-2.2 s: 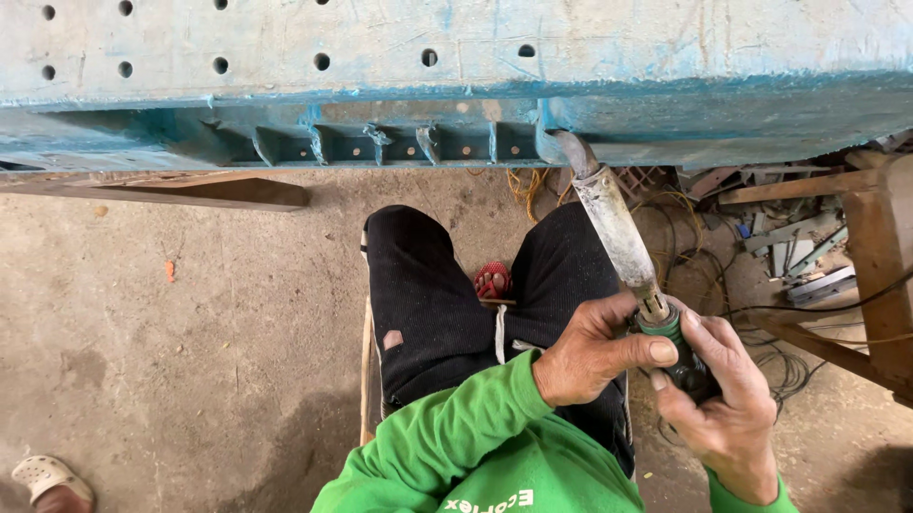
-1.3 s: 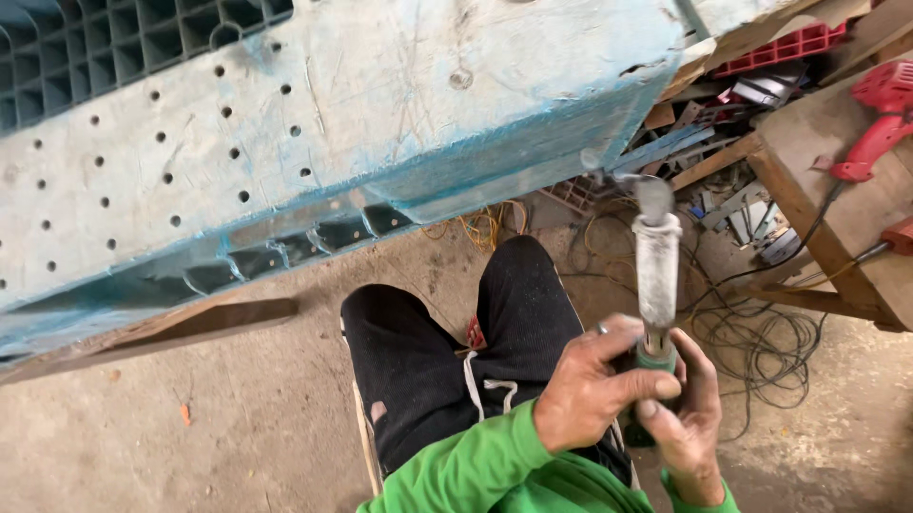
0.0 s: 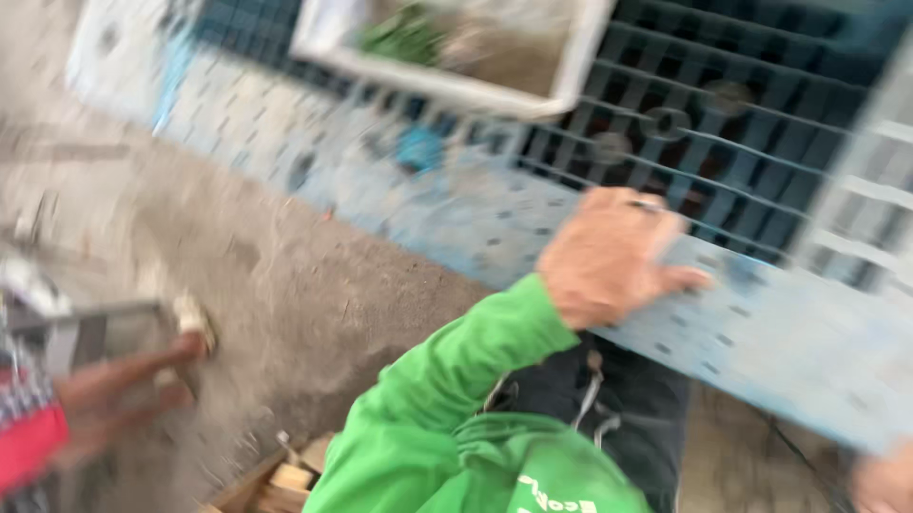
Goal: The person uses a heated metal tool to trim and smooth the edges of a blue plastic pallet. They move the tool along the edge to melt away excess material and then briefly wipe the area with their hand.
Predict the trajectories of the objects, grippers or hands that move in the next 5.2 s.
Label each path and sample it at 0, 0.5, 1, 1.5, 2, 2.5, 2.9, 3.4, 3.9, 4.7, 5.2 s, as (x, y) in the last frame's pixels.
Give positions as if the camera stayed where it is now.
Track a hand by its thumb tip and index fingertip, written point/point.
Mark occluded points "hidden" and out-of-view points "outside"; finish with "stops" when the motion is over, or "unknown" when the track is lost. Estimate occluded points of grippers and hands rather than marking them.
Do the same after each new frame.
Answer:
left hand: (711, 283)/(659, 235) (702, 164)/(699, 119) outside outside outside outside outside outside outside outside outside
right hand: (826, 365)/(836, 319) outside (866, 430)/outside outside outside outside outside outside outside outside outside

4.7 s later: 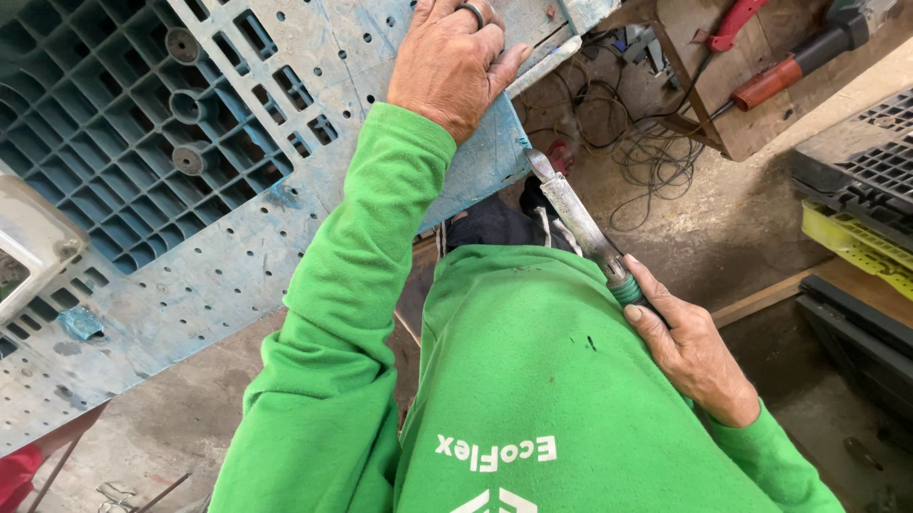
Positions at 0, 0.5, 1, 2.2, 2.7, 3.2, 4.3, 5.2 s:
soldering iron with green handle: (602, 252) (600, 252) (601, 252) (599, 250) (600, 251) (596, 244) (591, 275) (672, 181)
left hand: (520, 53)/(495, 44) (518, 48)/(495, 44) (516, 37)/(488, 35) (516, 46)/(480, 52) (511, 45)/(477, 49) (521, 58)/(487, 62) (587, 61)/(552, 55) (569, 45)/(547, 48)
right hand: (628, 312)/(629, 258) (626, 307)/(626, 253) (628, 311)/(626, 263) (626, 305)/(624, 252) (628, 310)/(632, 255) (623, 303)/(625, 247) (593, 341)/(608, 301) (644, 261)/(677, 209)

